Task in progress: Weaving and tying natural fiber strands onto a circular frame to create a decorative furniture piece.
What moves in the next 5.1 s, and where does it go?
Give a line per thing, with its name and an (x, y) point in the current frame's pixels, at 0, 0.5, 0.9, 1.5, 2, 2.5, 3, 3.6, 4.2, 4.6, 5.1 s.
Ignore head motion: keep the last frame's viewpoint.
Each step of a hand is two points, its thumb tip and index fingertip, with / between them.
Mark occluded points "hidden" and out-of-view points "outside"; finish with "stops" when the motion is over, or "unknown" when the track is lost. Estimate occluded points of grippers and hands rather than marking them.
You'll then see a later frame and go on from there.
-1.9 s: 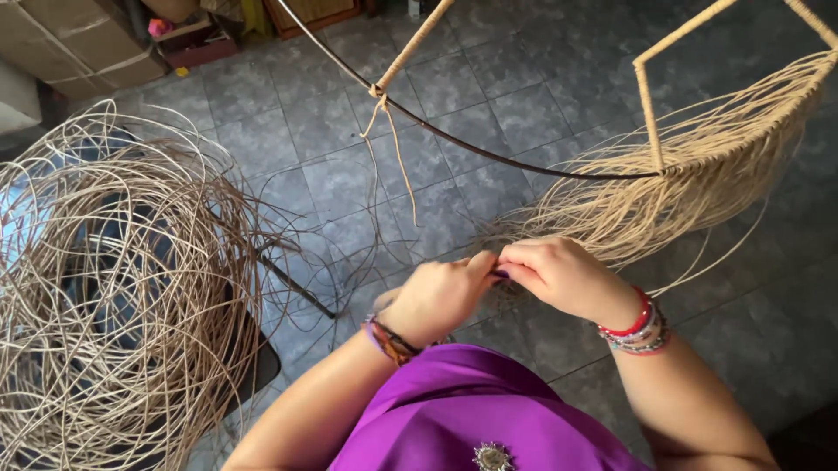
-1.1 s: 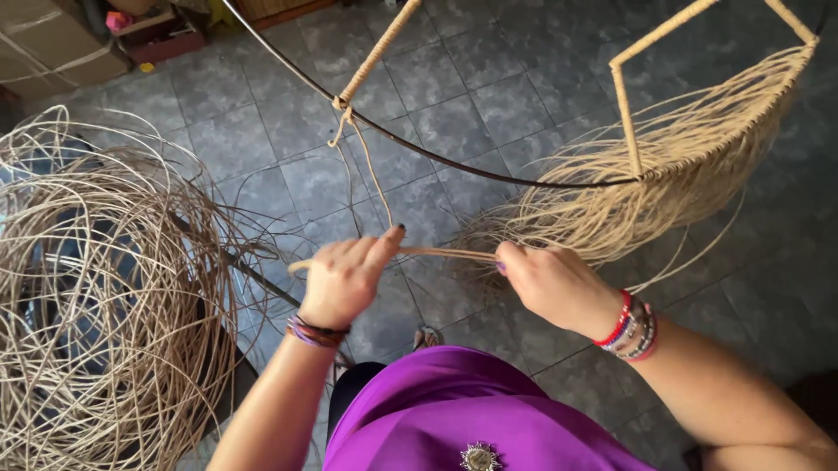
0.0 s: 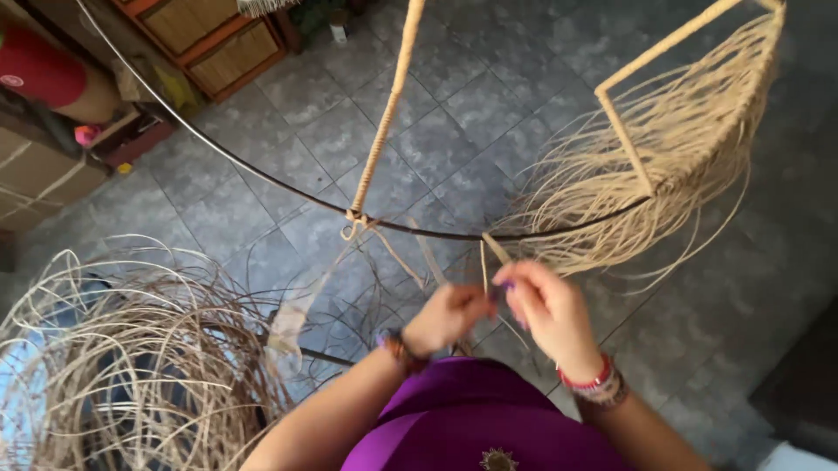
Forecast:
tan fiber strand: (492, 249) (471, 221) (514, 229) (494, 236) (491, 239) (487, 240) (491, 249) (503, 298) (459, 261) (459, 261) (430, 262)
left hand: (491, 302)/(487, 317) (501, 258)/(501, 253) (432, 252)/(457, 203) (338, 299)/(329, 311) (487, 239)/(482, 236) (475, 246)/(483, 235) (408, 266)/(414, 241) (503, 319)/(529, 297) (418, 177)/(416, 224) (409, 157)/(417, 204) (385, 313)/(412, 345)
right hand: (516, 285)/(499, 278) (523, 267)/(521, 260) (521, 278)/(517, 273) (523, 261)/(518, 264) (521, 256)/(511, 259) (519, 263)/(510, 266) (523, 271)/(515, 275) (511, 292)/(497, 283) (488, 315)/(470, 330) (473, 316)/(462, 329) (457, 332)/(457, 316)

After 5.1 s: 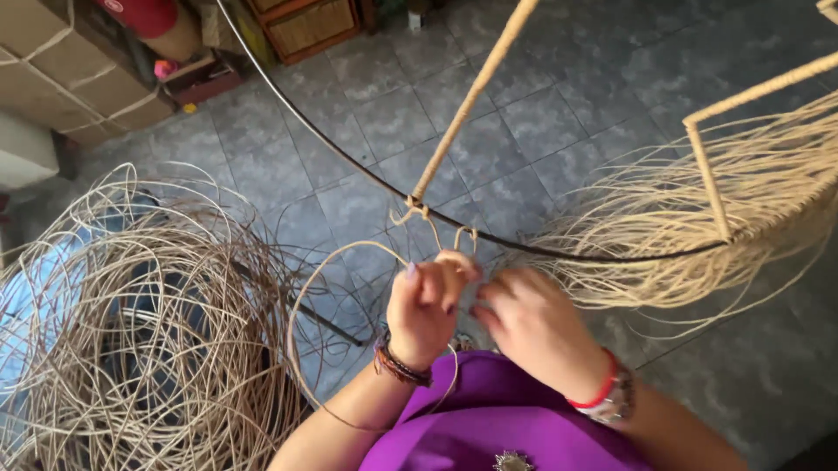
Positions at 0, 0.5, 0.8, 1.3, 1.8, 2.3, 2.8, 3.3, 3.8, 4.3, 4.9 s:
circular metal frame with fiber fringe: (570, 256) (574, 271) (580, 263) (576, 238) (587, 257) hidden hidden hidden hidden (590, 237) (590, 237)
tan fiber strand: (461, 243) (448, 254) (421, 231) (443, 215) (441, 245) stops
tan fiber strand: hidden hidden hidden hidden hidden hidden hidden (97, 331) (178, 432) (340, 422) (354, 425)
left hand: (412, 270)/(429, 310) (402, 289)/(405, 321) (403, 274)/(406, 283) (413, 281)/(446, 262) (332, 334)/(348, 314) (166, 417)/(158, 394) (110, 423)/(99, 395) (111, 396)/(119, 367) outside/(9, 427) (344, 407)/(356, 422) (321, 453)/(346, 469)
right hand: (476, 311)/(479, 295) (473, 252)/(505, 266) (470, 244)/(508, 260) (467, 204)/(467, 194) (469, 203)/(474, 206) (223, 394)/(188, 379) (204, 320)/(185, 300) (172, 332)/(146, 348) (213, 363)/(223, 385) (267, 368)/(270, 394) (339, 389)/(330, 403)

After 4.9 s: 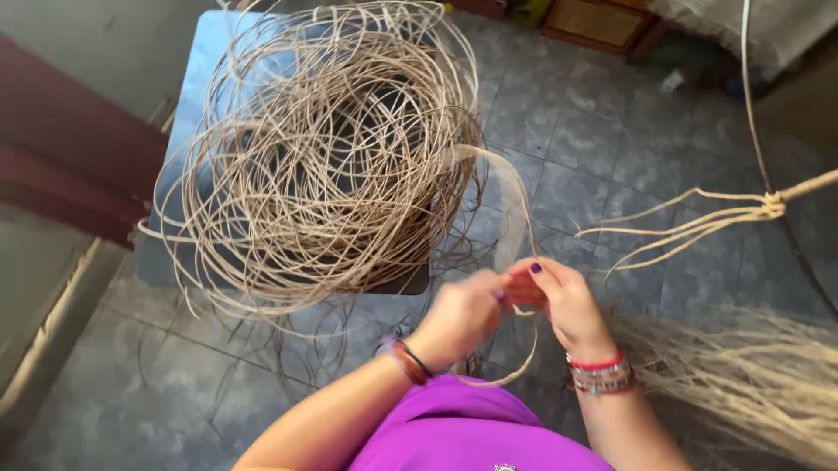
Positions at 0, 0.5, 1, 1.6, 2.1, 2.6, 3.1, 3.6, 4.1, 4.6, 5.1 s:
tan fiber strand: (526, 294) (512, 279) (515, 320) (525, 399) (542, 418) (662, 413) (661, 425) (671, 425) outside outside (725, 424)
left hand: (501, 289)/(500, 315) (403, 185)/(419, 202) (495, 250)/(522, 254) (580, 290)/(565, 325) (627, 299)/(633, 313) (644, 439)/(653, 421) (689, 396)/(706, 403) (677, 323)/(688, 346) outside (583, 403)/(630, 362) (591, 364)/(583, 360)
right hand: (527, 264)/(508, 269) (519, 315)/(502, 322) (535, 370)/(514, 369) (594, 428)/(561, 428) (636, 444)/(608, 438) (674, 414)/(649, 402) (656, 440)/(627, 419) outside/(658, 465) outside outside outside

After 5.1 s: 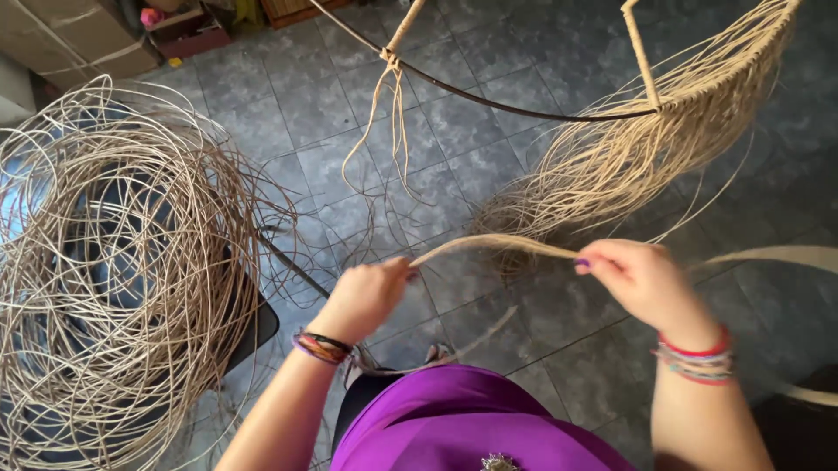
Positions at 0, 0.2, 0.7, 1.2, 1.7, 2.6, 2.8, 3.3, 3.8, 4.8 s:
tan fiber strand: (511, 242) (619, 235) (484, 280) (473, 267) (487, 236) (471, 129) (476, 135) (452, 89) (459, 59) (464, 142)
left hand: (404, 279)/(401, 280) (508, 296)/(507, 235) (461, 306)/(456, 243) (430, 269)/(428, 267) (451, 223)/(445, 172) (463, 169)/(463, 186) (485, 213)/(473, 216) (492, 110)/(495, 94) (484, 106)/(486, 95) (399, 114)/(379, 141)
right hand: (589, 260)/(577, 263) (509, 285)/(503, 289) (529, 274)/(524, 282) (521, 273)/(515, 277) (553, 237)/(531, 228) (488, 148)/(485, 133) (489, 168)/(467, 152) (521, 158)/(516, 146) (513, 155)/(505, 140) (501, 162)/(488, 151)

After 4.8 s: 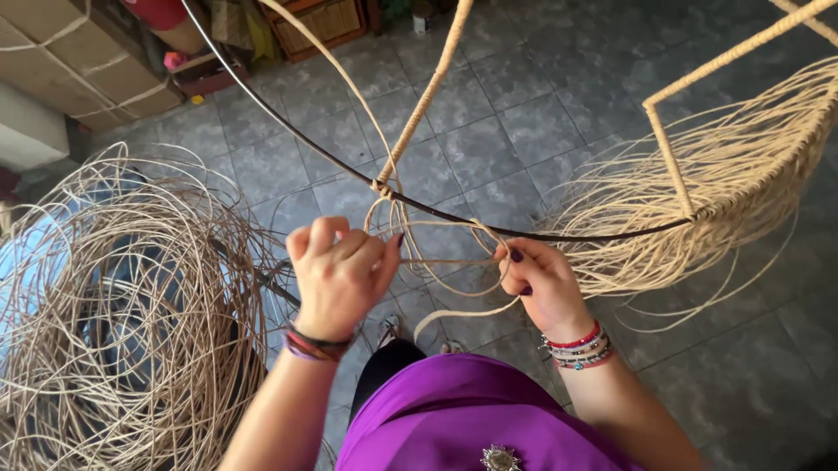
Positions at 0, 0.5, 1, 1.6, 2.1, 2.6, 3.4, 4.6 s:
tan fiber strand: (471, 249) (489, 238) (494, 230) (489, 237) (494, 239) (495, 236) (495, 265) (473, 253)
left hand: (397, 238)/(377, 265) (479, 237)/(483, 209) (478, 218)/(480, 213) (383, 221)/(396, 214) (389, 212)/(385, 208) (359, 227)/(355, 215) (366, 244)/(373, 227) (419, 106)/(426, 165)
right hand: (513, 256)/(499, 245) (508, 248)/(494, 244) (515, 248)/(500, 245) (510, 256)/(495, 249) (513, 259)/(499, 251) (522, 257)/(506, 253) (527, 252)/(506, 246) (472, 276)/(454, 279)

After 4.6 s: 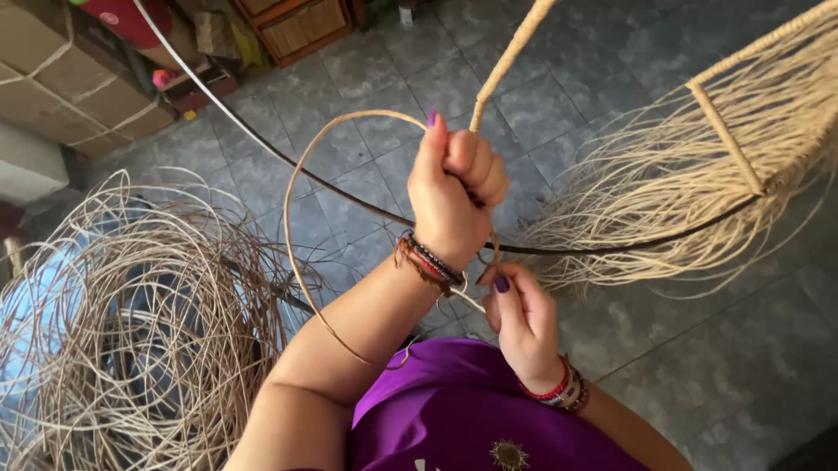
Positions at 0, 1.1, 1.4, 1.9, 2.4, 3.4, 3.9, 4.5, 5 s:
circular metal frame with fiber fringe: (602, 250) (602, 250) (602, 250) (538, 271) (541, 251) (476, 307) hidden hidden (259, 171)
tan fiber strand: (491, 251) (476, 254) (464, 252) (446, 270) (446, 268) (437, 232) stops
tan fiber strand: hidden hidden hidden hidden hidden hidden (157, 379) (106, 409) (225, 354)
left hand: (434, 114)/(446, 174) (408, 92)/(438, 147) (406, 304)/(431, 330) (343, 295)/(370, 333) (399, 307)/(403, 343) (324, 356)/(328, 325) (138, 424)/(131, 396) (83, 401)/(126, 363) (261, 367)/(274, 368)
right hand: (500, 281)/(480, 285) (490, 279)/(474, 279) (466, 304)/(457, 282) (447, 261)/(447, 247) (448, 245)/(460, 256) (424, 283)/(420, 252) (186, 385)/(162, 380) (124, 462)/(129, 455) (187, 355)/(171, 349)

